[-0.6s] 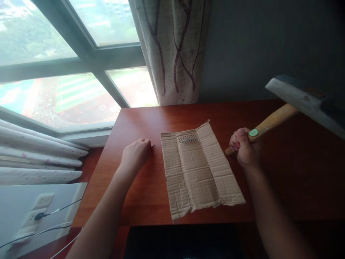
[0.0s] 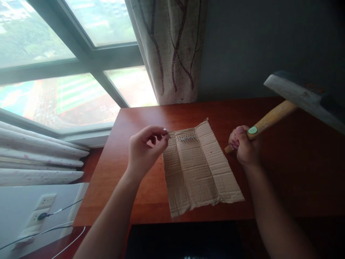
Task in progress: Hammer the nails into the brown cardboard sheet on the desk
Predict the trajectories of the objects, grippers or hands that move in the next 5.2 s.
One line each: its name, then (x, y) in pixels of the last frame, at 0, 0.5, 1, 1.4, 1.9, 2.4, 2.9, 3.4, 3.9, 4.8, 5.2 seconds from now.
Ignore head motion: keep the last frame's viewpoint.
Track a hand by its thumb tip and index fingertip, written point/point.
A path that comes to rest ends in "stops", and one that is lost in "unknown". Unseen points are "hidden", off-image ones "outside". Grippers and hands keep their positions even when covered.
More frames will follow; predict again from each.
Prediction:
hammer with wooden handle: (271, 119) (271, 119) (269, 119) (269, 120) (245, 112) (212, 132) (212, 129) (208, 136) (210, 134) (218, 129) (214, 135)
small metal nail: (168, 135) (177, 138) stops
left hand: (166, 136)/(164, 134) (174, 139)/(175, 139) (176, 139)/(177, 139) (177, 140)/(177, 139) (177, 140)/(177, 140) (176, 141)/(179, 140) (176, 141)/(179, 141) (175, 143)/(178, 143) (176, 143)/(177, 143) (171, 146)/(175, 142) (199, 171)/(202, 168)
right hand: (237, 126)/(240, 142) (236, 127)/(239, 142) (236, 127)/(239, 142) (236, 127)/(239, 142) (232, 129)/(236, 139) (227, 141)/(242, 150) (223, 142)/(237, 149) (217, 145)/(235, 154) (223, 145)/(240, 155) (230, 143)/(247, 153) (226, 146)/(243, 157)

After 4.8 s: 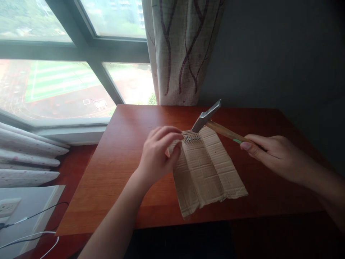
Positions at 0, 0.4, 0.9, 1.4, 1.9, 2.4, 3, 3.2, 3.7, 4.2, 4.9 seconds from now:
hammer with wooden handle: (225, 132) (221, 137) (218, 138) (216, 138) (216, 138) (214, 141) (229, 132) (242, 135) (241, 143) (233, 148) (227, 146)
left hand: (182, 145)/(187, 142) (207, 172)/(208, 168) (207, 172)/(208, 168) (206, 171)/(208, 169) (206, 171)/(208, 169) (206, 171)/(208, 169) (206, 171)/(208, 168) (205, 171)/(208, 168) (205, 170)/(208, 167) stops
right hand: (238, 145)/(251, 156) (234, 149)/(247, 159) (232, 149)/(244, 159) (228, 149)/(244, 159) (228, 150)/(241, 160) (226, 152)/(238, 161) (236, 146)/(239, 151) (240, 148)/(243, 148) (238, 154)/(237, 149) (234, 158)/(235, 153) (228, 153)/(228, 149)

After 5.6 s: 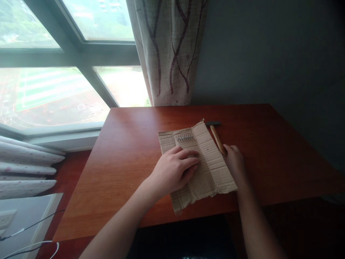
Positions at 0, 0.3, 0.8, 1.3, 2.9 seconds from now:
brown cardboard sheet: (195, 165) (195, 165) (195, 165) (195, 165) (251, 130)
left hand: (196, 166)/(200, 163) (197, 166)/(200, 163) (176, 152)/(175, 149) (177, 158)/(168, 146) (235, 127)/(227, 123)
right hand: (221, 152)/(220, 146) (221, 151)/(220, 146) (226, 144)/(220, 139) (205, 152)/(200, 146) unknown

